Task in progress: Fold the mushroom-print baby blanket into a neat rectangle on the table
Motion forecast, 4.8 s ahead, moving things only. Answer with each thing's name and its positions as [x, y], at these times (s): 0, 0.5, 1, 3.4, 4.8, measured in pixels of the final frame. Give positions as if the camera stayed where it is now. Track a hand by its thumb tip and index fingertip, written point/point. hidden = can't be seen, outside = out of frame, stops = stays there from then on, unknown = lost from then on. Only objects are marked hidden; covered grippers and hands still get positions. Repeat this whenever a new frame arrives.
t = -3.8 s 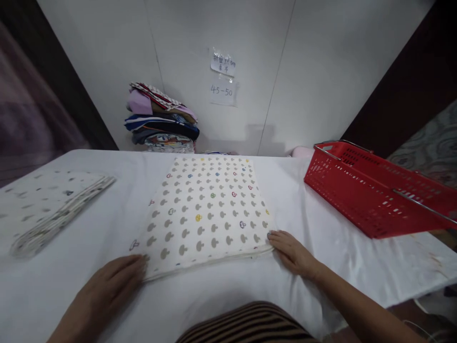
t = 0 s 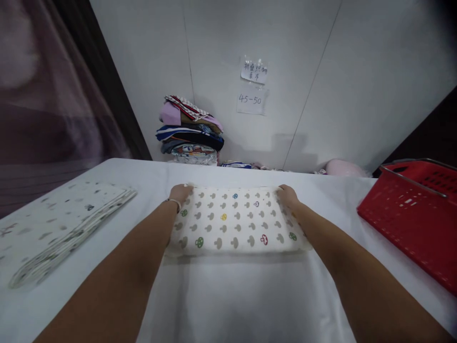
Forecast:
mushroom-print baby blanket: [236, 218] [235, 218] [233, 217] [217, 242] [218, 238]
left hand: [192, 188]/[190, 191] [191, 189]/[188, 192] [203, 198]/[196, 187] unknown
right hand: [281, 193]/[276, 190] [279, 190]/[278, 186] [259, 200]/[257, 189] [283, 278]/[278, 270] [275, 281]/[283, 287]

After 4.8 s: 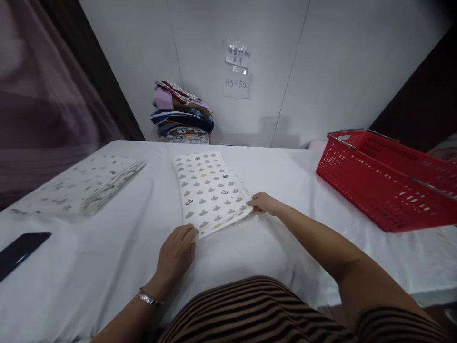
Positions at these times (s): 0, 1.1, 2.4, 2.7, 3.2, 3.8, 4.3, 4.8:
mushroom-print baby blanket: [210, 188] [210, 191] [210, 192] [212, 194] [213, 196] stops
left hand: [190, 241]/[198, 232] [194, 227]/[193, 224] [195, 214]/[193, 207] [197, 197]/[192, 188] [194, 178]/[189, 173] [196, 170]/[190, 166] [193, 166]/[183, 163] [194, 175]/[187, 170]
right hand: [248, 207]/[252, 208] [243, 191]/[244, 189] [235, 185]/[240, 187] unknown

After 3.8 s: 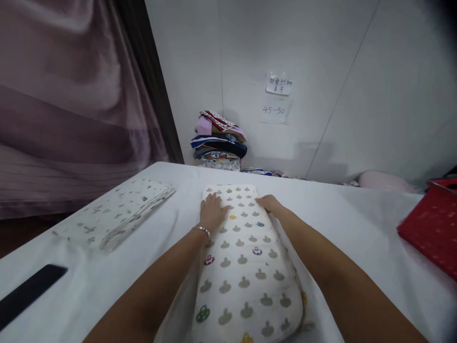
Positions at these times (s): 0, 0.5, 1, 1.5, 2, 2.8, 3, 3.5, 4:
left hand: [226, 206]/[220, 198] [223, 199]/[212, 193] [222, 211]/[216, 202] [221, 275]/[213, 252] [230, 307]/[226, 281] [297, 341]/[294, 311] [309, 331]/[303, 306] [300, 302]/[295, 302] [300, 307]/[298, 305]
right hand: [254, 200]/[259, 204] [253, 193]/[252, 192] [255, 202]/[260, 195] [285, 262]/[285, 244] [297, 280]/[292, 255] [312, 304]/[315, 300] [312, 306]/[311, 295] [315, 300]/[317, 302] [307, 320]/[316, 326]

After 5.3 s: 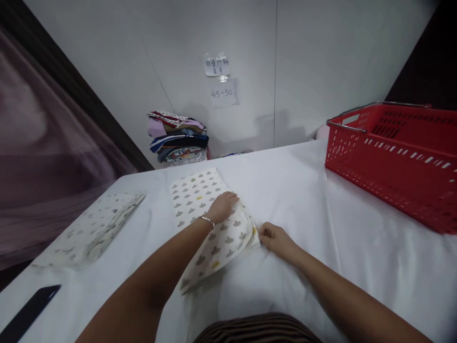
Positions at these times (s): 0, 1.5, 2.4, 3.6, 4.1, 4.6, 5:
mushroom-print baby blanket: [208, 218] [207, 218] [207, 218] [207, 218] [210, 218] [208, 223] [193, 232]
left hand: [229, 206]/[239, 200] [227, 204]/[233, 206] [234, 204]/[238, 204] [220, 210]/[226, 203] [177, 216]/[167, 216] [176, 218]/[175, 213] [167, 219]/[163, 220]
right hand: [261, 238]/[261, 237] [242, 216]/[238, 218] [245, 219]/[241, 222] [252, 211]/[255, 216] [225, 192]/[230, 190] [222, 200]/[227, 202] [218, 184]/[224, 184]

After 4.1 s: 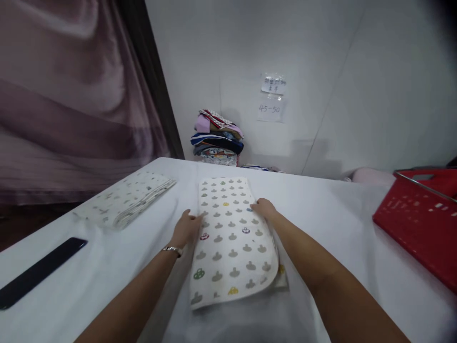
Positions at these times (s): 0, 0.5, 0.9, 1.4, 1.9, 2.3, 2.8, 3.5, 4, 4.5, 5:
mushroom-print baby blanket: [231, 228] [227, 232] [210, 236] [210, 238] [241, 215] [248, 216] [243, 222] [234, 238] [240, 239] [237, 239] [234, 234]
left hand: [203, 214]/[192, 210] [200, 215]/[199, 210] [193, 213]/[187, 212] [183, 237]/[179, 231] [222, 189]/[219, 187] [228, 234]/[231, 219] [185, 238]/[202, 229] [289, 295]/[293, 272] [310, 282]/[311, 279] [308, 299]/[311, 287] [300, 286]/[307, 282]
right hand: [252, 205]/[257, 205] [249, 213]/[253, 217] [249, 195]/[253, 196] unknown

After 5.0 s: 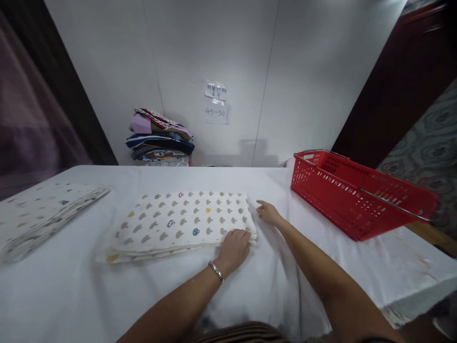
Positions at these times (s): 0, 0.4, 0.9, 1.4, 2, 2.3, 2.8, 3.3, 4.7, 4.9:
left hand: [246, 244]/[250, 240] [245, 246]/[251, 241] [247, 244]/[254, 238] [230, 217]/[232, 219] [213, 204]/[211, 196] [189, 207]/[185, 200] [164, 210]/[163, 206] [164, 241]/[167, 242] [172, 253]/[176, 252] [171, 251]/[175, 252]
right hand: [257, 211]/[256, 202] [243, 199]/[240, 192] [246, 195]/[243, 194] [235, 195]/[232, 190] [219, 206]/[222, 195] [221, 208]/[222, 198] [219, 211]/[220, 201] [210, 233]/[207, 234] [206, 246]/[202, 245] [206, 244]/[203, 245]

